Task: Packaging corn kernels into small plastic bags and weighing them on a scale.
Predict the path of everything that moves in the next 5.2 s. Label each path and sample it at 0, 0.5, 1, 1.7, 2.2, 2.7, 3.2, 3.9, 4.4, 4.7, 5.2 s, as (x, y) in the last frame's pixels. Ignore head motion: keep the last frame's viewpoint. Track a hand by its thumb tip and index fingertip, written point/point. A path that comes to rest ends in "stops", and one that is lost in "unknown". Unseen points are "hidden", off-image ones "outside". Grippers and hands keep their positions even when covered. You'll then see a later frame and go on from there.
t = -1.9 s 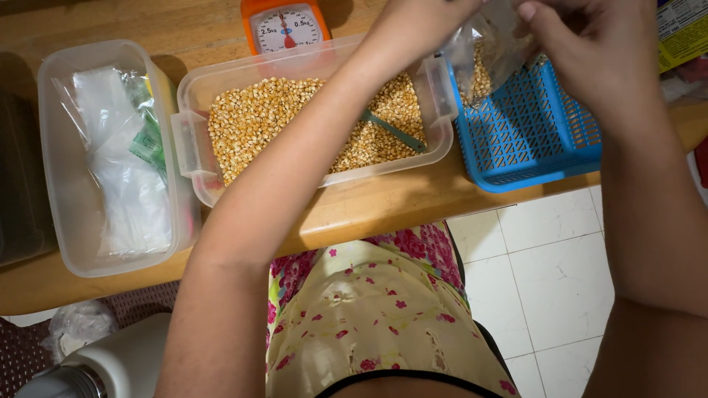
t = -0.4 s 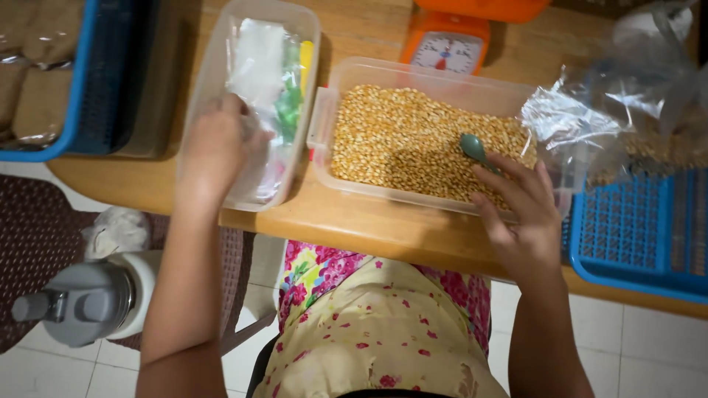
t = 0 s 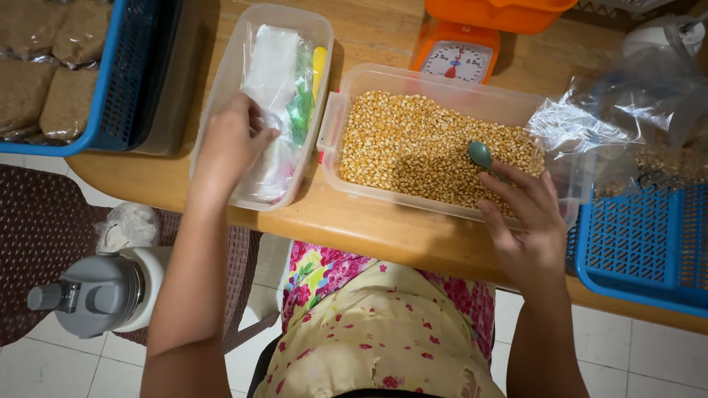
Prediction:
green plastic spoon: (494, 169) (494, 169) (494, 169) (494, 169) (494, 169) (494, 169) (494, 169) (494, 170) (493, 154) (490, 168) (492, 176)
small clear plastic bag: (265, 138) (263, 127) (378, 208) (428, 153) (442, 161) (435, 144) (425, 144) (403, 94) (436, 141) (438, 143) (444, 138)
left hand: (275, 133)/(258, 119) (258, 99)/(264, 70) (371, 167)/(399, 150) (404, 121)/(404, 100) (455, 181)/(442, 154) (431, 169)/(427, 167) (420, 156)/(416, 157) (390, 97)/(393, 93) (424, 144)/(419, 144) (426, 143)/(420, 145) (435, 133)/(430, 135)
right hand: (478, 200)/(483, 177) (442, 201)/(445, 167) (405, 219)/(394, 186) (463, 159)/(465, 158) (450, 156)/(440, 167) (451, 159)/(440, 159) (432, 171)/(426, 167) (497, 181)/(501, 177) (495, 164)/(501, 159) (488, 171)/(487, 166) (476, 180)/(469, 173)

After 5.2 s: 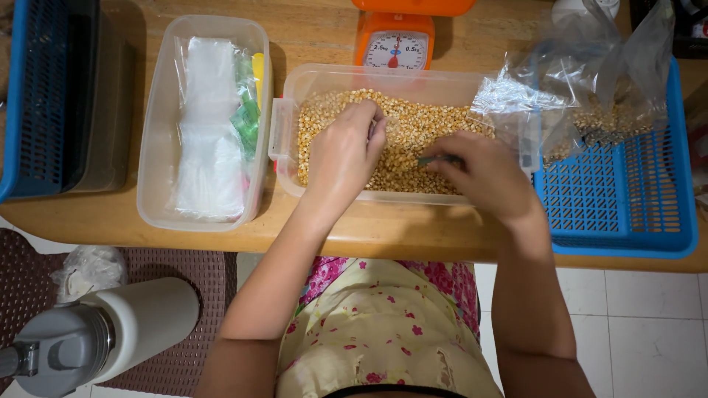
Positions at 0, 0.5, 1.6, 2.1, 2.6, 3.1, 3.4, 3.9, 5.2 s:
green plastic spoon: (445, 158) (445, 148) (398, 123) (448, 138) (435, 160) (446, 162) (451, 157) (435, 136) (460, 138)
right hand: (431, 165)/(424, 158) (446, 154)/(437, 143) (422, 110)/(423, 124) (459, 136)/(463, 134) (427, 162)/(423, 159) (438, 166)/(432, 160) (449, 163)/(443, 152) (437, 138)/(436, 130) (470, 136)/(475, 136)

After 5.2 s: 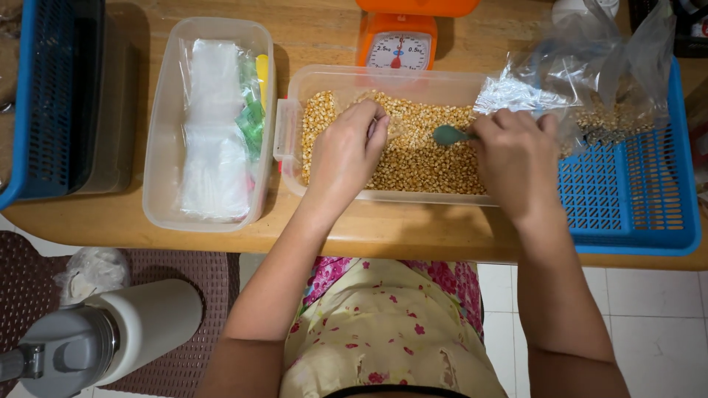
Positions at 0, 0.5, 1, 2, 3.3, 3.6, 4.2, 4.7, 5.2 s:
green plastic spoon: (462, 136) (431, 153) (452, 159) (417, 129) (457, 160) (433, 160) (453, 161) (441, 141) (416, 129)
right hand: (472, 134)/(477, 134) (425, 161)/(419, 160) (456, 166)/(451, 155) (425, 123)/(428, 130) (463, 163)/(463, 158) (427, 164)/(423, 162) (462, 168)/(456, 157) (442, 147)/(439, 137) (434, 126)/(424, 133)

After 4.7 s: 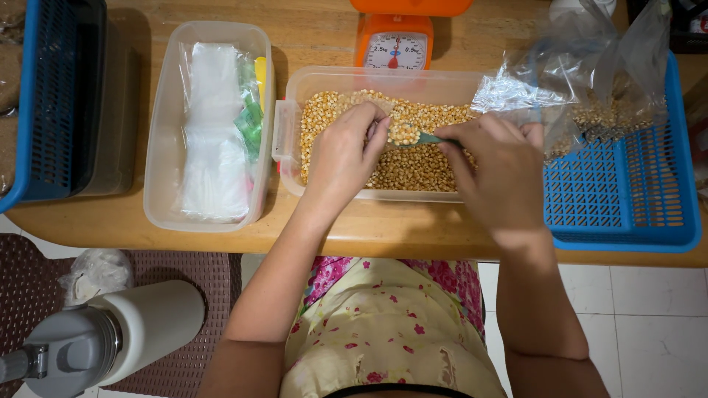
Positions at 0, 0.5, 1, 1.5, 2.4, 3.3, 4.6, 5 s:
green plastic spoon: (438, 139) (412, 127) (406, 119) (463, 151) (448, 159) (430, 141) (464, 131) (443, 163)
right hand: (439, 145)/(436, 135) (430, 124)/(421, 131) (428, 113)/(432, 125) (475, 152)/(475, 149) (448, 166)/(443, 158) (436, 146)/(430, 139) (473, 124)/(476, 128) (449, 162)/(444, 159)

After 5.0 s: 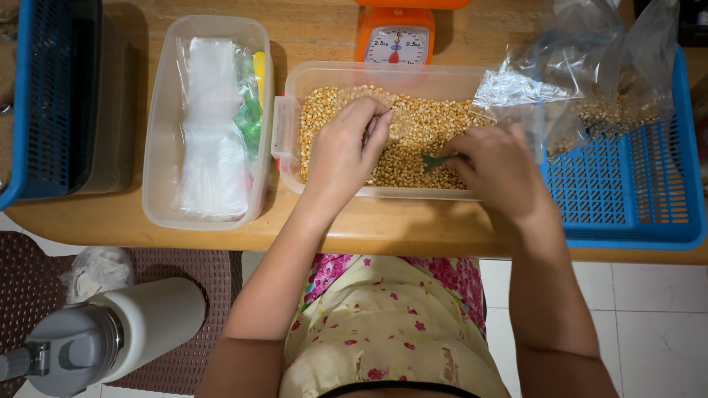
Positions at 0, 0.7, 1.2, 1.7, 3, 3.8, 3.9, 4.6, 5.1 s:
green plastic spoon: (445, 159) (450, 159) (449, 143) (425, 126) (449, 156) (452, 156) (455, 157) (431, 131) (414, 120)
right hand: (450, 158)/(446, 155) (447, 165)/(440, 159) (458, 151)/(453, 136) (432, 125)/(434, 126) (462, 156)/(457, 153) (458, 163)/(450, 154) (462, 165)/(453, 154) (438, 137)/(435, 128) (446, 114)/(440, 133)

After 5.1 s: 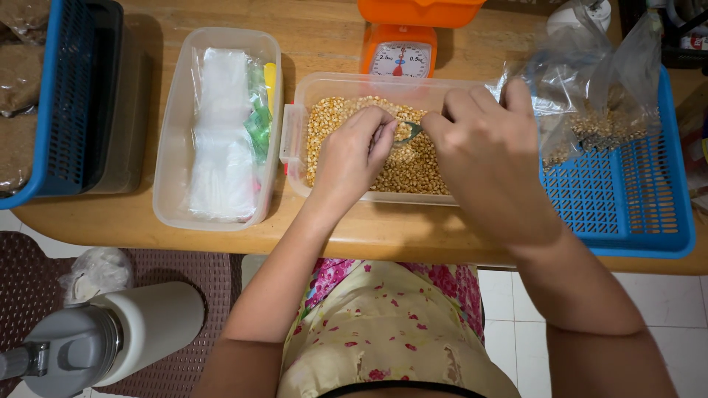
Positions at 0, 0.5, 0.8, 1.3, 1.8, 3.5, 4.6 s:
green plastic spoon: (418, 128) (454, 110) (459, 156) (463, 158) stops
small clear plastic bag: (402, 135) (405, 137) (404, 135) (416, 130) (412, 129) outside hidden
left hand: (394, 126)/(390, 132) (390, 126)/(386, 131) (391, 125)/(387, 132) (421, 107)/(411, 110) (435, 7)/(417, 16) (424, 149)/(418, 138) (417, 137)/(416, 125)
right hand: (449, 122)/(443, 140) (466, 101)/(465, 111) (471, 157)/(466, 153) (400, 153)/(405, 115) (406, 105)/(412, 107) outside unknown

